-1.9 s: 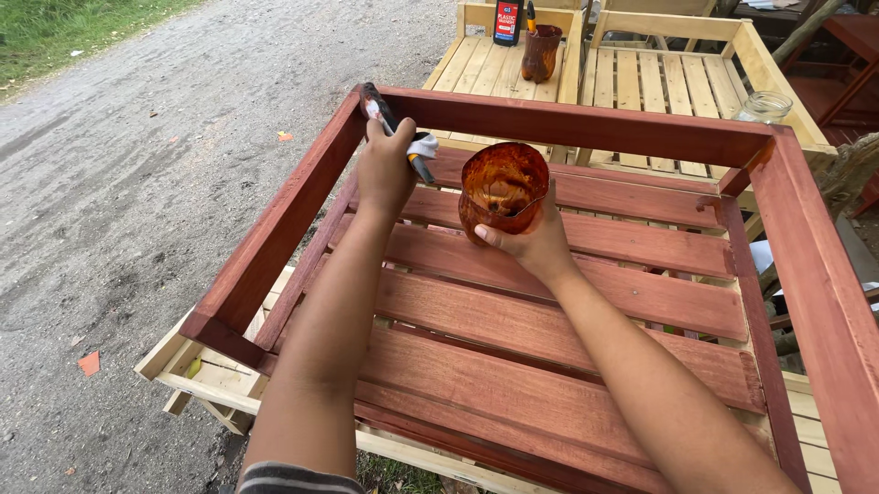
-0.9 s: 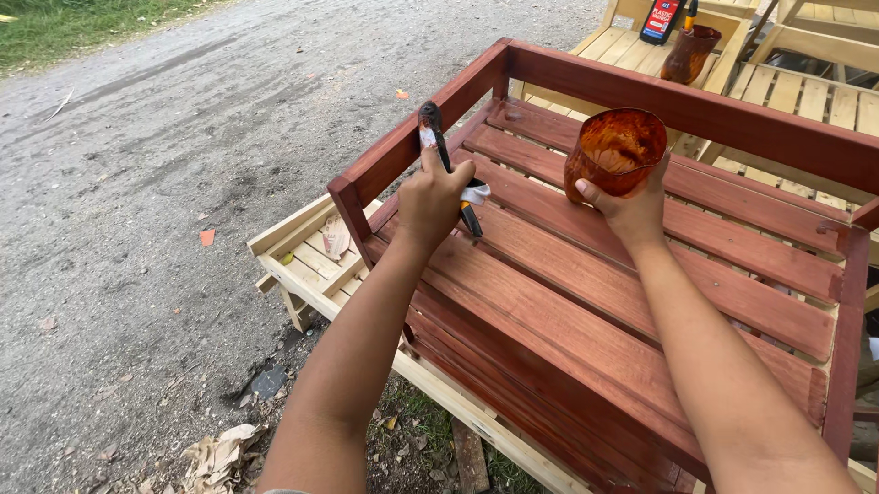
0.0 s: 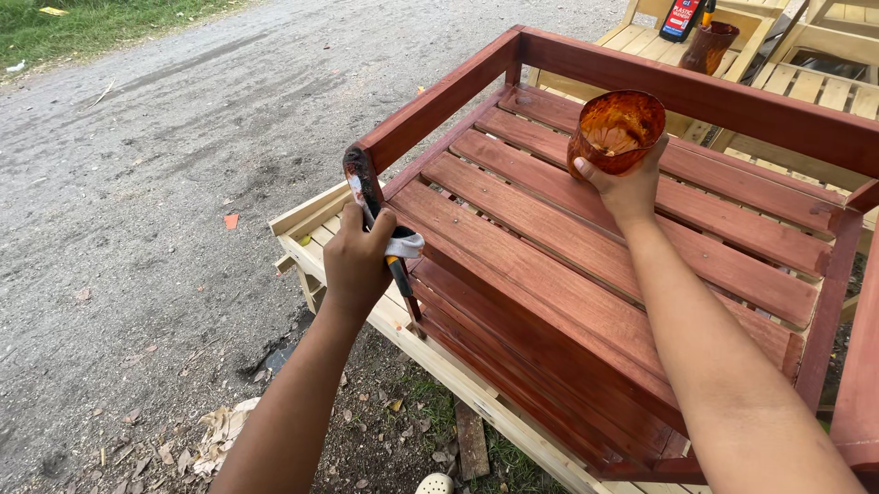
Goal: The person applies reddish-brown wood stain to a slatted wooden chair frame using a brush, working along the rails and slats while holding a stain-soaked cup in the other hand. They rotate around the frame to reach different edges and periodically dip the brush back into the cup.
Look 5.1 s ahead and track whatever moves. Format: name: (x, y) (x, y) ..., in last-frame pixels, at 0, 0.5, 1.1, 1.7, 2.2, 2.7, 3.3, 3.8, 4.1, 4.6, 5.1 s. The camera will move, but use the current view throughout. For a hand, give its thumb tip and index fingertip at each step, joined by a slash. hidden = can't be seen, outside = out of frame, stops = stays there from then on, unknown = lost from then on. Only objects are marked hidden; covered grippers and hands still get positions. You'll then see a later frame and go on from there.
cloth-wrapped black and orange brush: (376, 220) (414, 170) (518, 97) (582, 92) (561, 92) (565, 129) (689, 159) (830, 194) (877, 220) outside (865, 267)
stain-soaked cut plastic bottle cup: (615, 136) (603, 128) (617, 124) (647, 169) (690, 173) (709, 218) (813, 281) outside (873, 356) (874, 396) (845, 399)
left hand: (401, 237)/(390, 224) (424, 188)/(427, 187) (532, 106)/(533, 106) (597, 111)/(601, 98) (573, 118)/(577, 96) (579, 155)/(583, 146) (703, 190)/(710, 174) (844, 235)/(853, 220) (871, 264)/outside outside (831, 290)/(866, 289)
right hand: (576, 161)/(650, 124) (563, 153)/(634, 115) (580, 149)/(625, 116) (609, 194)/(649, 161) (643, 190)/(713, 166) (657, 229)/(732, 217) (745, 280)/(864, 280) (801, 323)/outside (782, 344)/outside (783, 379)/outside (764, 386)/outside

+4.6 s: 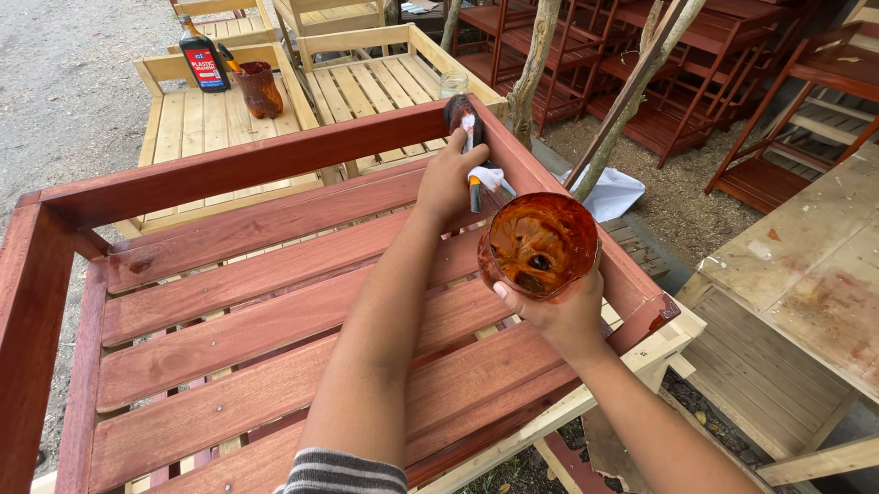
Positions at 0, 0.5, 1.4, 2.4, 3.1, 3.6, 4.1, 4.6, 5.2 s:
cloth-wrapped black and orange brush: (468, 144) (450, 166) (460, 222) (719, 416) (557, 275) (432, 227) (424, 121) (435, 108) (546, 197)
stain-soaked cut plastic bottle cup: (537, 247) (529, 261) (518, 286) (693, 401) (658, 359) (562, 268) (560, 258) (574, 263) (707, 440)
left hand: (483, 172)/(485, 156) (452, 193)/(463, 178) (463, 245)/(460, 199) (685, 412)/(690, 389) (571, 274)/(554, 251) (350, 221)/(431, 238) (419, 152)/(418, 131) (437, 132)/(437, 113) (532, 231)/(536, 206)
right hand: (499, 286)/(535, 235) (495, 298)/(542, 242) (479, 324)/(546, 254) (620, 434)/(708, 347) (632, 419)/(672, 309) (530, 305)/(582, 236) (526, 296)/(586, 227) (533, 301)/(605, 235) outside/(744, 395)

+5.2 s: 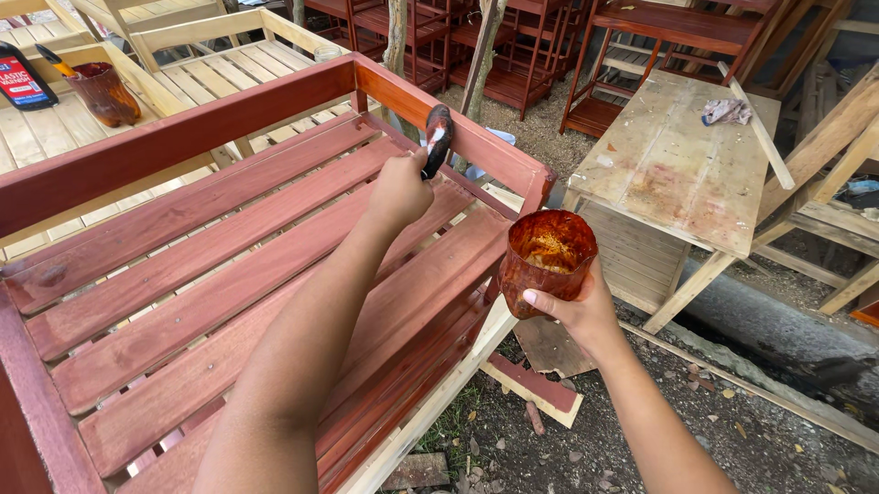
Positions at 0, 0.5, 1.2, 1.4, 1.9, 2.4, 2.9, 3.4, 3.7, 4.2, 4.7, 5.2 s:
cloth-wrapped black and orange brush: (433, 155) (521, 218) (469, 186) (415, 147) (348, 111) (343, 89) (342, 100) (354, 94) (388, 114) (485, 174) (550, 231) (509, 209)
stain-soaked cut plastic bottle cup: (547, 261) (622, 346) (581, 292) (555, 247) (487, 212) (458, 194) (454, 196) (471, 206) (510, 236) (582, 311) (605, 344) (594, 326)
left hand: (430, 180)/(428, 162) (514, 245)/(514, 218) (457, 198)/(461, 179) (405, 160)/(402, 147) (343, 130)/(336, 127) (347, 109)/(337, 108) (337, 121)/(334, 111) (356, 118)/(352, 111) (395, 143)/(378, 132) (494, 209)/(469, 197) (529, 265)/(527, 243) (498, 229)/(490, 214)
right hand: (528, 294)/(560, 235) (601, 390)/(637, 316) (559, 329)/(596, 261) (535, 288)/(572, 225) (469, 252)/(500, 190) (440, 232)/(469, 175) (436, 234)/(465, 177) (454, 248)/(479, 188) (493, 283)/(519, 218) (564, 366)/(591, 282) (584, 403)/(618, 315) (570, 380)/(606, 300)

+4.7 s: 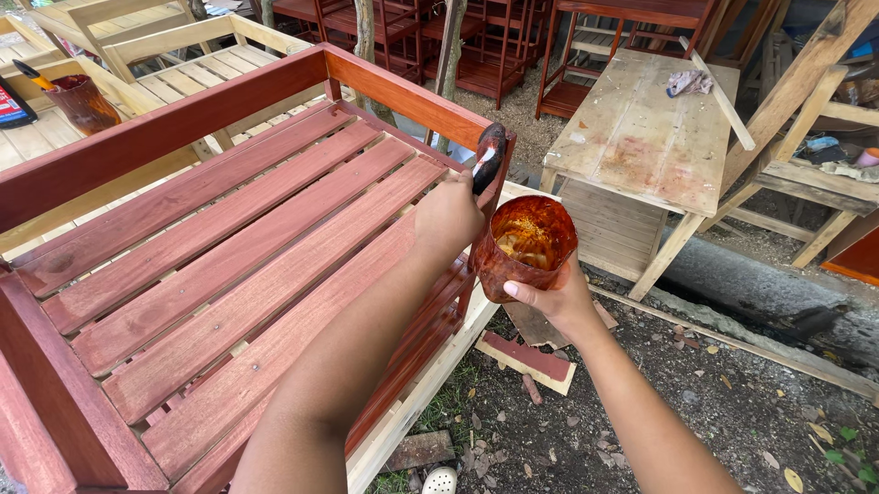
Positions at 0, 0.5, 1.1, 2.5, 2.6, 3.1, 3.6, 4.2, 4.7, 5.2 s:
cloth-wrapped black and orange brush: (482, 172) (449, 157) (430, 157) (321, 78) (331, 71) (330, 56) (242, 88) (110, 123) (154, 94) (326, 27)
stain-soaked cut plastic bottle cup: (525, 247) (516, 235) (503, 219) (397, 120) (399, 112) (410, 94) (398, 96) (396, 88) (402, 81) (440, 72)
left hand: (469, 199)/(467, 183) (441, 172)/(436, 163) (420, 168)/(420, 149) (325, 98)/(319, 94) (338, 95)/(333, 93) (338, 75)/(329, 72) (256, 106)/(241, 100) (142, 140)/(138, 146) (186, 111)/(181, 112) (346, 42)/(341, 45)
right hand: (509, 287)/(537, 229) (498, 272)/(527, 219) (485, 254)/(518, 203) (386, 151)/(404, 106) (390, 143)/(404, 98) (410, 123)/(410, 80) (405, 125)/(395, 83) (406, 116)/(390, 75) (412, 108)/(395, 69) (443, 101)/(436, 60)

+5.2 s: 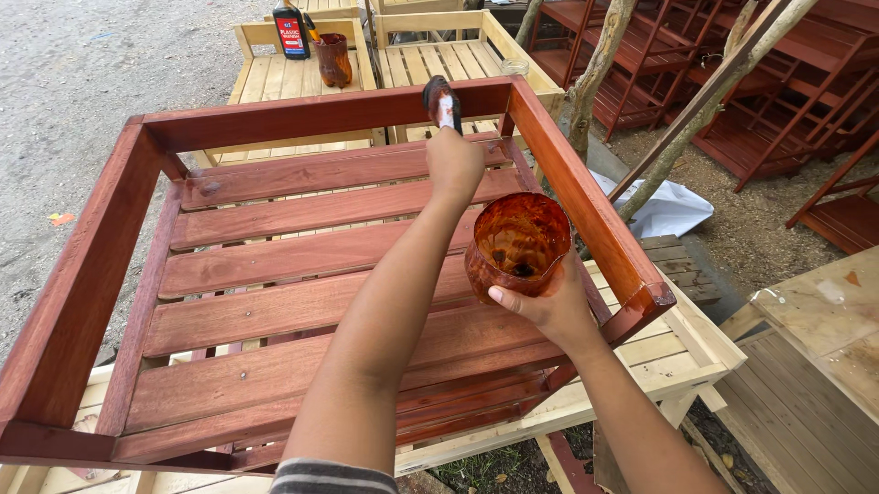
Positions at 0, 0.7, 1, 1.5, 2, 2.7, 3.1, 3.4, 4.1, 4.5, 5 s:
cloth-wrapped black and orange brush: (446, 121) (473, 106) (431, 154) (458, 262) (486, 268) (483, 237) (478, 254) (471, 258) (395, 95) (424, 153) (426, 190)
stain-soaked cut plastic bottle cup: (518, 248) (532, 258) (498, 244) (496, 271) (495, 277) (481, 265) (485, 267) (477, 263) (453, 202) (438, 208) (444, 208)
left hand: (462, 143)/(459, 142) (470, 133)/(471, 111) (408, 175)/(413, 140) (420, 243)/(412, 234) (501, 245)/(518, 130) (485, 261)/(470, 223) (467, 276)/(477, 237) (447, 274)/(454, 247) (416, 118)/(384, 103) (431, 162)/(417, 134) (415, 194)/(420, 166)
right hand: (493, 292)/(528, 227) (505, 300)/(545, 232) (471, 282)/(515, 219) (470, 319)/(508, 244) (467, 322)/(507, 246) (454, 308)/(490, 224) (452, 304)/(497, 218) (443, 301)/(485, 219) (436, 242)/(465, 173) (422, 239)/(449, 163) (426, 240)/(446, 171)

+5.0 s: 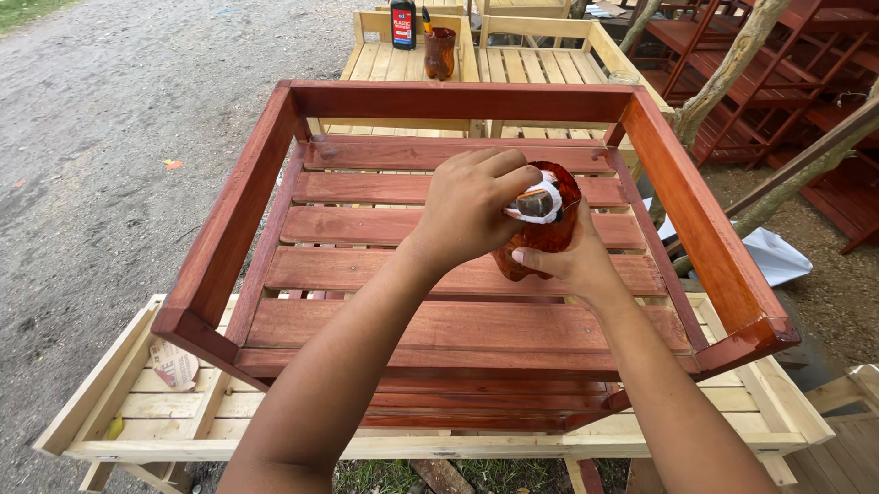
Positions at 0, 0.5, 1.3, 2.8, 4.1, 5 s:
cloth-wrapped black and orange brush: (533, 206) (405, 149) (181, 31) (99, 190) (20, 226) (41, 238)
stain-soaked cut plastic bottle cup: (538, 225) (501, 215) (371, 189) (310, 251) (318, 276) (303, 262)
left hand: (520, 208)/(534, 182) (430, 138)/(409, 138) (210, 47)/(187, 20) (124, 219)/(112, 187) (28, 218)/(15, 201) (56, 240)/(38, 212)
right hand: (516, 254)/(546, 187) (489, 252)/(513, 181) (357, 221)/(383, 161) (283, 294)/(330, 207) (288, 314)/(343, 236) (273, 302)/(328, 222)

